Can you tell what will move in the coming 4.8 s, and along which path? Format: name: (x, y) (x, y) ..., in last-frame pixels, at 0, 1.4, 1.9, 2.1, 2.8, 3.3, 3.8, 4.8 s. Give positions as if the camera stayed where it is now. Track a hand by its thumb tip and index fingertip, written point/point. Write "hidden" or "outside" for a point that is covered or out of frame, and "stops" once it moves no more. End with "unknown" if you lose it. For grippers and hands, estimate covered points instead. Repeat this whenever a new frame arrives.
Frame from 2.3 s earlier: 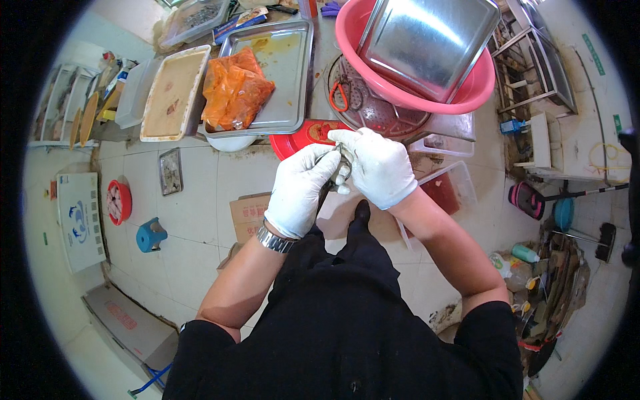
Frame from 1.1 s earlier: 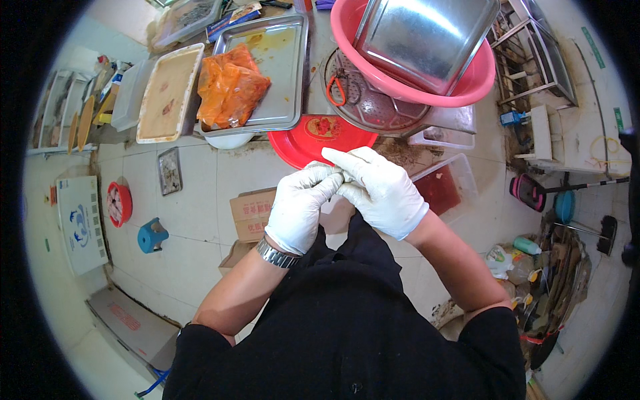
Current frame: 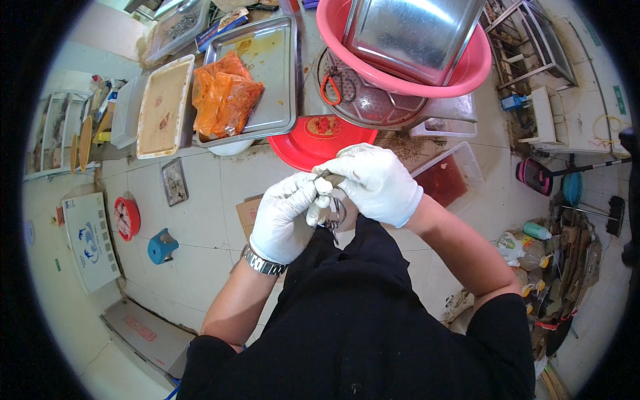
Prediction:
metal double hook with ring: (333, 205) (341, 216) (341, 214) (340, 213) (308, 162) (261, 136) (245, 139) (251, 132)
left hand: (309, 183)/(321, 183) (334, 208)/(349, 196) (345, 226)/(347, 206) (343, 226)/(343, 206) (277, 156)/(292, 147) (208, 126)/(231, 118) (196, 126)/(219, 118) (219, 116)/(227, 106)
right hand: (336, 188)/(320, 170) (339, 220)/(328, 186) (342, 220)/(341, 202) (340, 222)/(341, 207) (348, 164)/(344, 149) (314, 159)/(310, 147) (274, 164)/(278, 145) (305, 161)/(305, 143)

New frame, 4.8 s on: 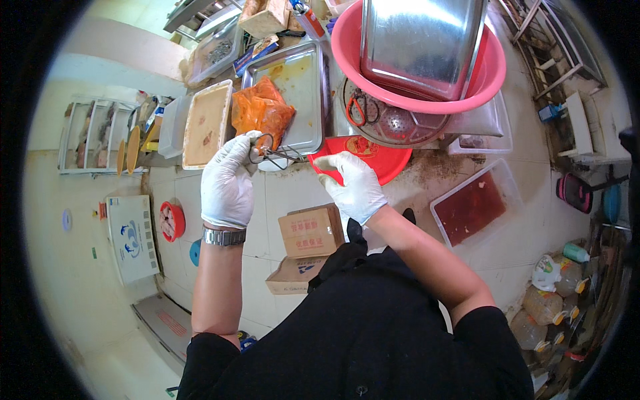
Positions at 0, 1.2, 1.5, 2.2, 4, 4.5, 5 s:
metal double hook with ring: (273, 153) (255, 154) (256, 148) (282, 141) (282, 87) stops
thin piece of wire: hidden hidden hidden hidden (220, 100) (238, 82) (226, 105)
left hand: (241, 140)/(248, 132) (250, 142)/(247, 136) (244, 143)/(244, 133) (275, 143)/(273, 132) (217, 100)/(222, 96) (231, 71)/(240, 68) (212, 87)/(219, 79)
right hand: (321, 178)/(321, 163) (259, 133)/(257, 134) (256, 139)/(258, 138) (283, 124)/(284, 124) (326, 79)/(326, 78) (244, 86)/(241, 83) (231, 104)/(230, 103)

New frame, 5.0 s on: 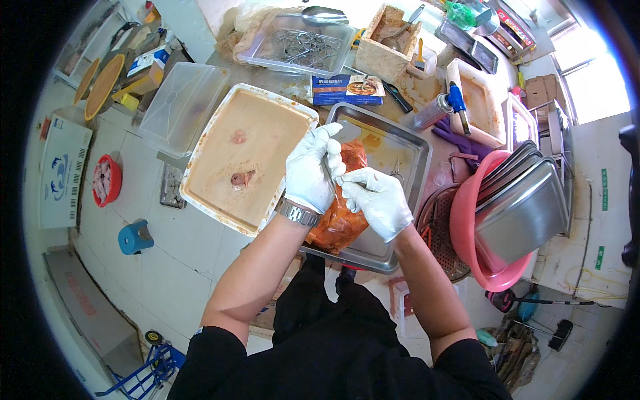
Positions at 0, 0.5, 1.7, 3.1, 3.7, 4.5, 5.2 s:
thin piece of wire: (333, 185) (318, 179) (317, 197) (335, 215) (329, 228) (272, 202) (243, 247)
left hand: (320, 132)/(335, 128) (299, 133)/(313, 123) (305, 176)/(311, 170) (296, 200)/(303, 190) (312, 217)/(318, 204) (254, 178)/(258, 166) (205, 221)/(210, 216)
right hand: (344, 190)/(340, 184) (327, 192)/(323, 187) (337, 217)/(328, 212) (357, 235)/(344, 234) (342, 243)/(334, 231) (282, 209)/(275, 211) (315, 34)/(322, 36)

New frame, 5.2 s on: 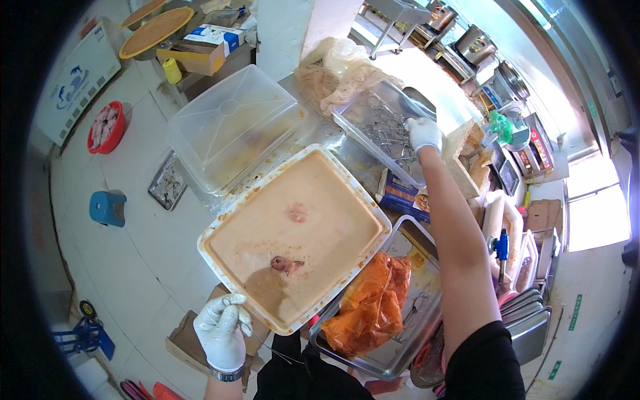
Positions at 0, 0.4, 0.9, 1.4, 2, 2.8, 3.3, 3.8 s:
metal double hook with ring: hidden hidden hidden hidden hidden (419, 103) (424, 100) (431, 173)
left hand: (232, 305)/(239, 299) (228, 298)/(234, 290) (208, 301)/(216, 296) (184, 302)/(193, 299) (184, 299)/(195, 293) (189, 292)/(198, 285) (195, 296)/(204, 291) (289, 320)/(306, 315)
right hand: (406, 122)/(411, 126) (427, 114)/(426, 122) (401, 106)/(399, 104) (392, 108)/(397, 111) (401, 116)/(406, 115) (431, 104)/(426, 109) (440, 109)/(435, 114) (465, 196)/(452, 197)

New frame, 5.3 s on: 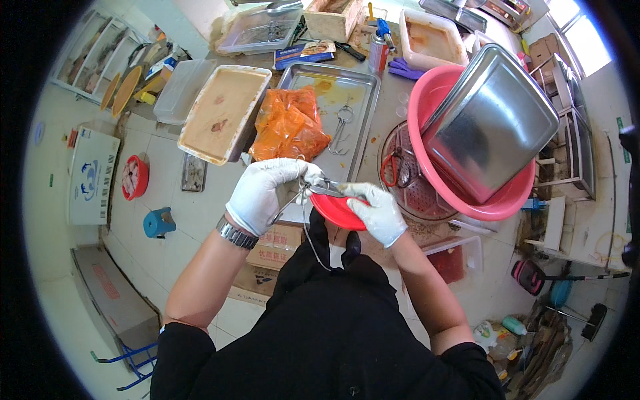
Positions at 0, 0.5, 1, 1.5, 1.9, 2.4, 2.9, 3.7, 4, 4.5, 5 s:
metal double hook with ring: (342, 123) (342, 123) (342, 123) (348, 127) (337, 120) (321, 107) (288, 117) (305, 132) (306, 129) (298, 117) (330, 121)
metal double hook with ring: (304, 191) (276, 204) (244, 195) (242, 192) (247, 193) (256, 184) (288, 134) (301, 155) (303, 155) (283, 150) (243, 165)
thin piece of wire: (311, 242) (287, 255) (257, 241) (252, 231) (257, 231) (271, 224) (303, 161) hidden hidden hidden (256, 178)
left hand: (296, 164)/(311, 167) (264, 185)/(276, 187) (232, 179)/(243, 180) (232, 178)/(242, 180) (236, 177)/(246, 180) (249, 164)/(260, 166) (302, 109)/(312, 104) (319, 137)/(320, 136) (318, 134)/(321, 134) (283, 128)/(291, 123) (235, 140)/(247, 135)
right hand: (350, 202)/(343, 192) (361, 169)/(359, 161) (365, 117)/(364, 113) (352, 108)/(362, 108) (349, 106)/(352, 106) (346, 105)/(345, 104) (332, 97)/(334, 98) (341, 124)/(339, 127) (338, 114)/(344, 118) (328, 97)/(341, 101) (352, 106)/(350, 107)

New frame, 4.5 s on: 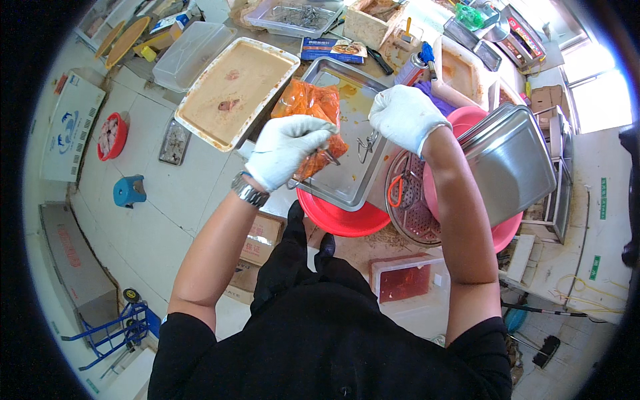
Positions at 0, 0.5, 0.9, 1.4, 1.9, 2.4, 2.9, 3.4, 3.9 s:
metal double hook with ring: (370, 142) (365, 137) (383, 156) stops
metal double hook with ring: (318, 160) (274, 169) (288, 162) (320, 181) (338, 175) (338, 162) (348, 160) (331, 160) (348, 160)
thin piece of wire: hidden (288, 187) (296, 187) (323, 204) (327, 204) (339, 198) (360, 206) (369, 179) (364, 159)
left hand: (325, 137)/(332, 132) (271, 137)/(284, 135) (281, 133)/(296, 134) (324, 169)/(329, 172) (328, 169)/(336, 171) (331, 144)/(339, 146) (335, 129)/(354, 132) (344, 136)/(349, 120) (349, 150)/(350, 142)
right hand: (375, 115)/(382, 120) (376, 121)/(373, 120) (370, 138)/(360, 128) (348, 164)/(341, 150) (347, 156)/(344, 149) (377, 149)/(372, 139) (358, 198)/(346, 184) (377, 212)/(374, 201) (360, 190)/(359, 170)

